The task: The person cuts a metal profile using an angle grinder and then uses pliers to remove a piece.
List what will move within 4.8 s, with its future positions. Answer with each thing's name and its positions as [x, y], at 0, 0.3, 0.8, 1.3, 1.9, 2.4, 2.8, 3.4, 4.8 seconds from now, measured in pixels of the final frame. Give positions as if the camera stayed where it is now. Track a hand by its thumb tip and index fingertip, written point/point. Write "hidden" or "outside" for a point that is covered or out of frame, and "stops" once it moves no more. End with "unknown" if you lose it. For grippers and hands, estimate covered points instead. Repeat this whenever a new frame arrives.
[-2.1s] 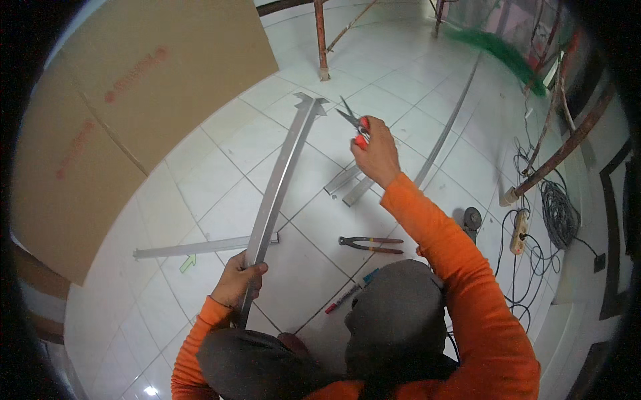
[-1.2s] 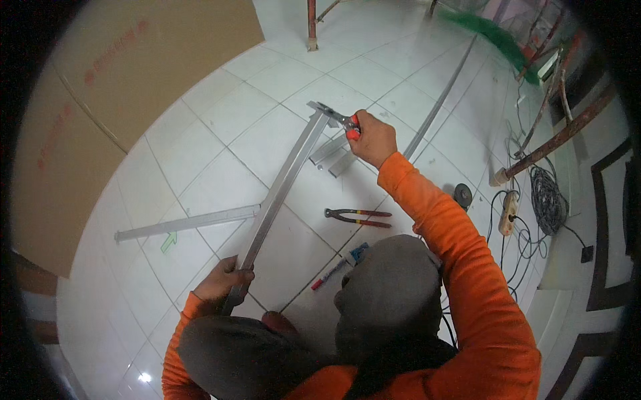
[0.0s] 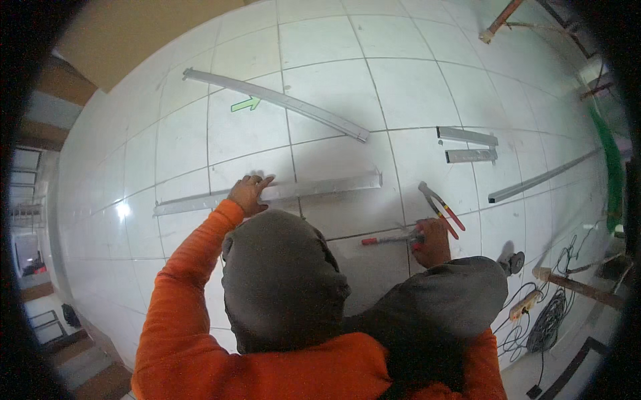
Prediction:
long silver metal profile: [268, 191] [310, 191] stops
long silver metal profile: [275, 97] [275, 97] [280, 97] [252, 9] [299, 42] [349, 112] [298, 141] [298, 144] [284, 141]
red-handled tin snips: [415, 238] [384, 268] stops
pincer pliers with red and yellow handles: [440, 207] [440, 207] [440, 207] [440, 207] [431, 226] [442, 214] [472, 211] [449, 209] [439, 203]
left hand: [266, 204]/[272, 178] [287, 171]/[290, 149] [320, 120]/[332, 109] outside outside [381, 115]/[391, 84] [343, 163]/[361, 144] [342, 170]/[353, 149] [267, 141]/[250, 145]
right hand: [416, 244]/[420, 224] [389, 274]/[384, 251] [425, 260]/[427, 244] [448, 242]/[453, 230] [433, 243]/[448, 226] [437, 226]/[439, 225] [465, 226]/[460, 212] [456, 230]/[453, 212] [445, 222]/[438, 210]

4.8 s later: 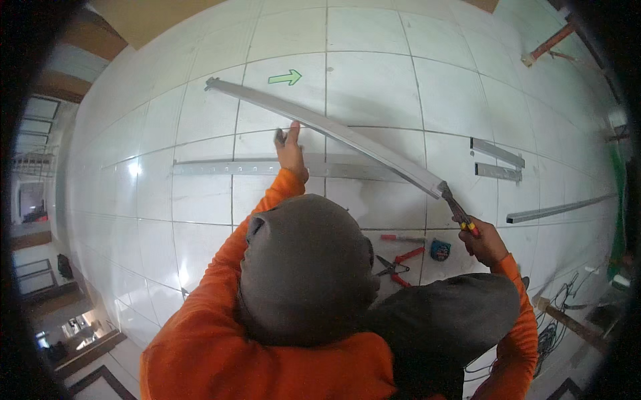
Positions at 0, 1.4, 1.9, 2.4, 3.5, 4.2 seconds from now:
pincer pliers with red and yellow handles: [461, 215] [508, 173] [507, 173] [520, 167] [523, 145] [568, 171]
right hand: [462, 235]/[457, 221] [496, 192]/[510, 152] [491, 197]/[487, 174] [499, 181]/[496, 158] [505, 153]/[501, 148] [561, 195]/[561, 194]

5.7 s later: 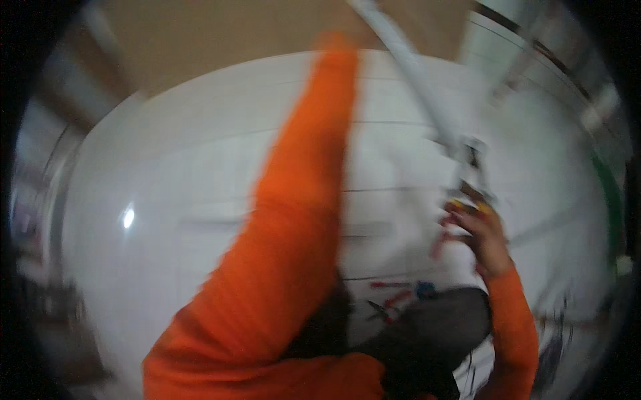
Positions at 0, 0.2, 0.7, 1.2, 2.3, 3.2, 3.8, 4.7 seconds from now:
long silver metal profile: [373, 15] outside outside outside [436, 10] outside outside outside
pincer pliers with red and yellow handles: [467, 195] [472, 200] [469, 198] [489, 189] [492, 210] [487, 206] [491, 177] [509, 157]
right hand: [471, 215]/[464, 196] [464, 215]/[461, 191] [457, 213]/[461, 188] [472, 196]/[473, 195] [488, 220]/[486, 198] [475, 231]/[487, 189] [477, 191]/[487, 159] [496, 162]/[498, 150]

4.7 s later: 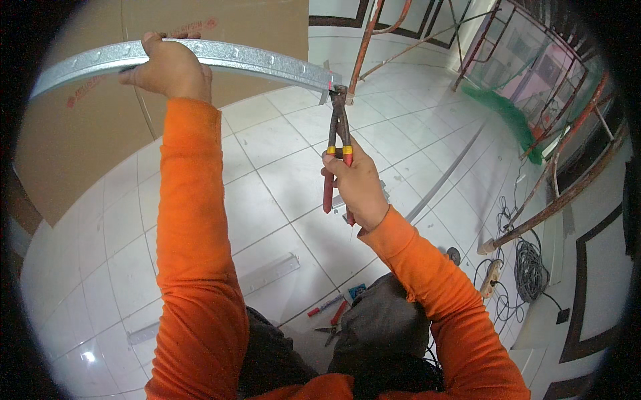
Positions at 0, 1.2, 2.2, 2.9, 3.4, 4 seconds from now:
long silver metal profile: [180, 51] [321, 55] [180, 83] [210, 111] [206, 90] [218, 78]
pincer pliers with red and yellow handles: [340, 147] [353, 133] [358, 155] [410, 119] [379, 175] [366, 133]
left hand: [153, 39]/[121, 67] outside [164, 56]/[160, 60] [194, 102]/[193, 103] [155, 91]/[167, 90] [143, 106]/[168, 89]
right hand: [329, 159]/[328, 148] [341, 137]/[342, 144] [350, 163]/[352, 159] [378, 126]/[387, 107] [370, 170]/[359, 166] [357, 141]/[363, 122]

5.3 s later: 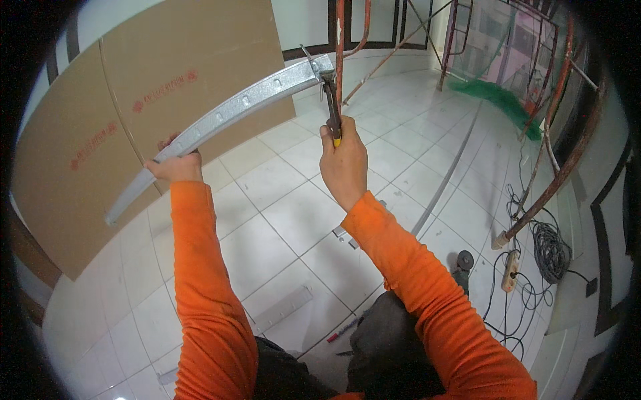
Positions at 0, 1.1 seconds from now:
pincer pliers with red and yellow handles: [335, 125] [332, 139]
right hand: [327, 131]/[334, 125] [318, 148]/[321, 134]

